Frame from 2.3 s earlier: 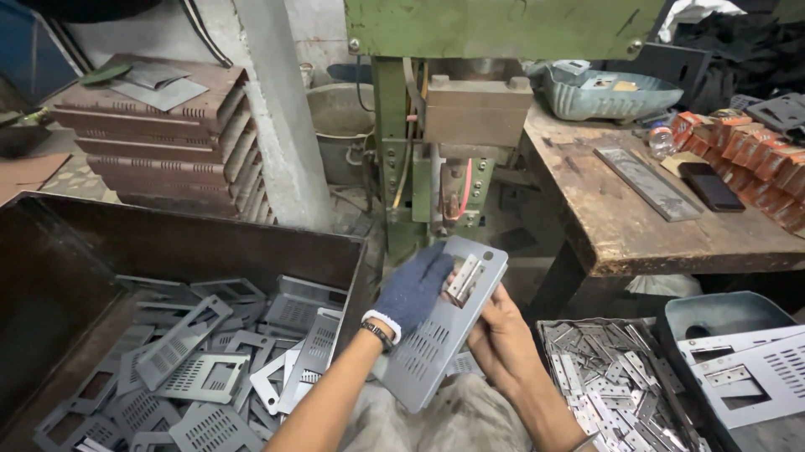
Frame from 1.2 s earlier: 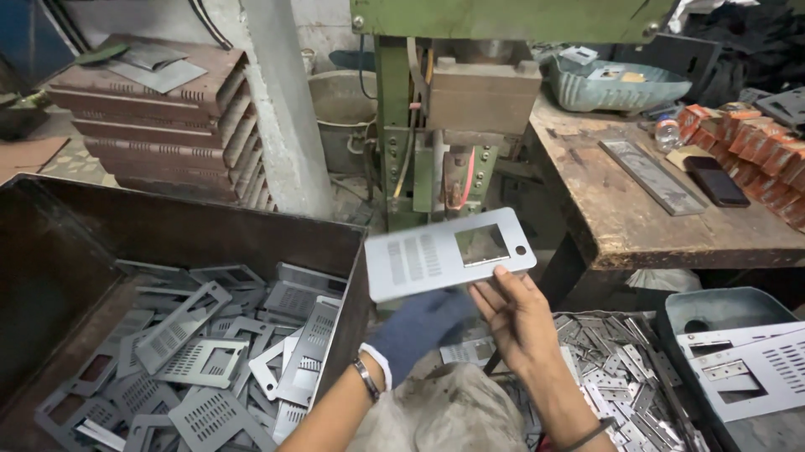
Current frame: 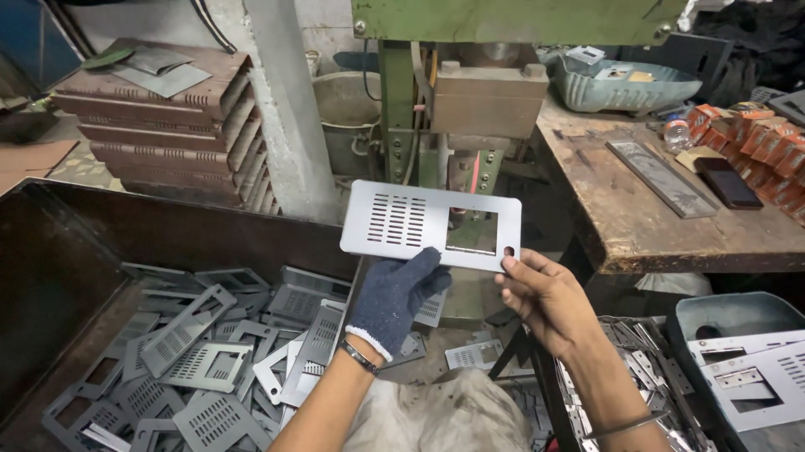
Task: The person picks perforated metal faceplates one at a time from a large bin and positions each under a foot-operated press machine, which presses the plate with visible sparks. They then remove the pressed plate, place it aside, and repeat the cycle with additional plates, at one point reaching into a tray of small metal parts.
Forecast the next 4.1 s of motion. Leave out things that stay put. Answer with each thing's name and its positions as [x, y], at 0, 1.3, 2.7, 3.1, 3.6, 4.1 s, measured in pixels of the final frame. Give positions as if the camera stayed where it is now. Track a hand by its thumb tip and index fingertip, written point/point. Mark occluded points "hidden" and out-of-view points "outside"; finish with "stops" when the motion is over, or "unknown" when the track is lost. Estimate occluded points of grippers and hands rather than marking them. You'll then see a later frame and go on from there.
grey perforated metal faceplate with hinge: [431, 226] [425, 176] [443, 170] [430, 171] [415, 173] [413, 172]
left hand: [426, 255]/[434, 252] [415, 182]/[414, 184] [411, 179]/[406, 174] [401, 182]/[398, 179] [380, 183]/[380, 181] [380, 182]/[381, 175]
right hand: [511, 258]/[505, 257] [503, 183]/[498, 183] [519, 187]/[518, 192] [509, 187]/[508, 192] [489, 183]/[488, 187] [507, 205]/[495, 214]

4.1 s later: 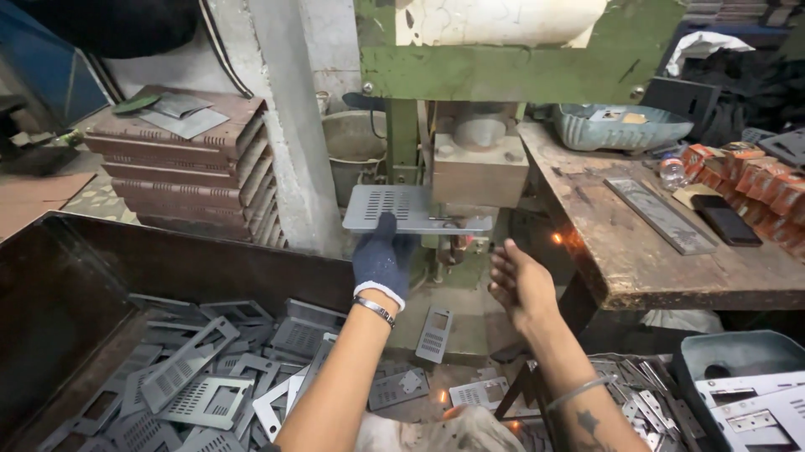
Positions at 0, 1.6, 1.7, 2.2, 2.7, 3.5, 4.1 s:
flat metal hand file: hidden hidden hidden hidden hidden [479, 239] [466, 230]
left hand: [387, 220]/[388, 213] [412, 329]/[412, 317] [411, 330]/[411, 320] [402, 343]/[404, 333] [403, 324]/[410, 319] [430, 218]/[434, 220] [419, 211]/[422, 217]

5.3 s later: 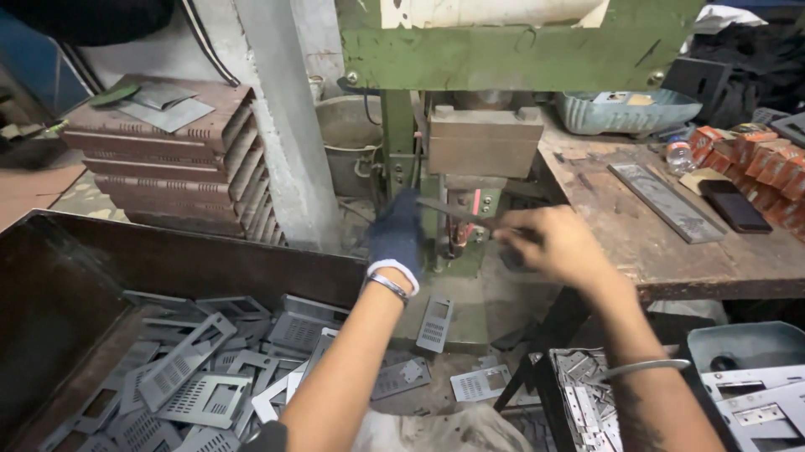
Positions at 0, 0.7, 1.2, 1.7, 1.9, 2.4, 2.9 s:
flat metal hand file: [463, 216] [459, 220] [447, 219] [496, 232] [453, 215] [478, 234] [489, 244]
left hand: [408, 197]/[419, 198] [409, 201]/[421, 214] [396, 204]/[401, 210] [439, 209]/[446, 211] [404, 200]/[409, 205] [425, 207]/[433, 218] [439, 208]/[447, 216]
right hand: [503, 241]/[501, 230] [499, 243]/[497, 235] [487, 245]/[482, 237] [537, 262]/[527, 249] [489, 241]/[483, 231] [518, 267]/[509, 253] [524, 277]/[511, 258]

